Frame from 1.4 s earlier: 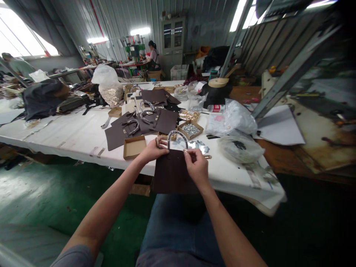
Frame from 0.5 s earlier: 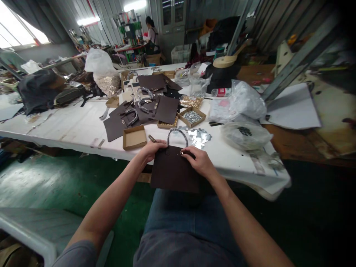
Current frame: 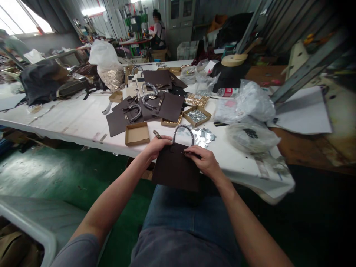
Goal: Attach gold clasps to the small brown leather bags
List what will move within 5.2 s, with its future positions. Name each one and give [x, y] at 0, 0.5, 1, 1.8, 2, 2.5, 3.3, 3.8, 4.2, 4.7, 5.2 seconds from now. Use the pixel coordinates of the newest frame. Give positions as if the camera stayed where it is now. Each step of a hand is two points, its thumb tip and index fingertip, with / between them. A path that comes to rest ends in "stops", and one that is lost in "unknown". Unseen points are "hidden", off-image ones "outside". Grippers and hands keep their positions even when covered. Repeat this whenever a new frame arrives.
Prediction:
brown leather bag panel with handle: [177, 166] [174, 167] [173, 165] [169, 164] [169, 164] [169, 163] [167, 164] [167, 163] [167, 163] [166, 165] [165, 166]
small gold clasp: [184, 154] [182, 152] [177, 151] [174, 151] [173, 151] [172, 151] [171, 151] [169, 150] [168, 150] [167, 151] [167, 153]
left hand: [173, 144]/[172, 140] [169, 145]/[169, 141] [165, 145]/[167, 147] [161, 149]/[163, 145] [160, 149]/[164, 145] [161, 149]/[163, 145] [159, 150]/[162, 145] stops
right hand: [188, 154]/[184, 152] [184, 154]/[182, 151] [180, 151]/[178, 150] [176, 151]/[175, 150] [176, 151]/[175, 150] [176, 152]/[173, 149] [175, 153]/[172, 150] [173, 153]/[169, 150] [171, 152]/[168, 150] [170, 152]/[167, 153] [169, 153]/[166, 153]

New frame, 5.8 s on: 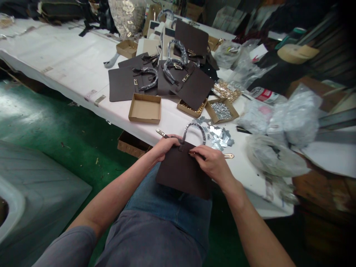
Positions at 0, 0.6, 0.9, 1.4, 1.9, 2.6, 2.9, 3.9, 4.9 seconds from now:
brown leather bag panel with handle: [184, 169] [184, 171] [183, 173] [186, 174] [188, 174] [188, 172] [188, 171] [211, 191] [235, 205]
small gold clasp: [191, 154] [196, 160] [196, 166] [197, 168] [195, 167] [194, 167] [194, 166] [212, 194] [219, 174]
left hand: [179, 146]/[183, 140] [184, 153]/[188, 145] [187, 159]/[189, 149] [195, 165]/[191, 154] [192, 165]/[187, 155] [191, 162]/[183, 156] [192, 162]/[184, 156] [201, 192]/[212, 191] [210, 235]/[223, 231]
right hand: [193, 153]/[189, 153] [200, 160]/[196, 158] [201, 164]/[195, 165] [202, 166]/[201, 166] [202, 163]/[217, 158] [197, 165]/[202, 160] [198, 164]/[201, 159] [220, 191]/[222, 185] [256, 242]/[259, 237]

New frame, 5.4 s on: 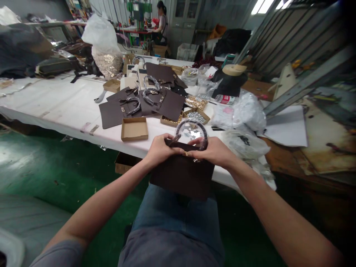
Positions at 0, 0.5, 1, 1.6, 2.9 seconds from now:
brown leather bag panel with handle: [182, 171] [176, 165] [179, 162] [178, 162] [186, 171]
small gold clasp: [186, 154] [179, 153] [181, 154] [180, 154] [186, 155]
left hand: [185, 152]/[176, 144] [179, 151]/[171, 146] [176, 151]/[171, 150] [177, 153]/[170, 149] [181, 153]/[173, 156]
right hand: [188, 154]/[189, 147] [179, 152]/[181, 148] [181, 153]/[182, 151] [183, 153]/[183, 153] [193, 149]/[199, 132]

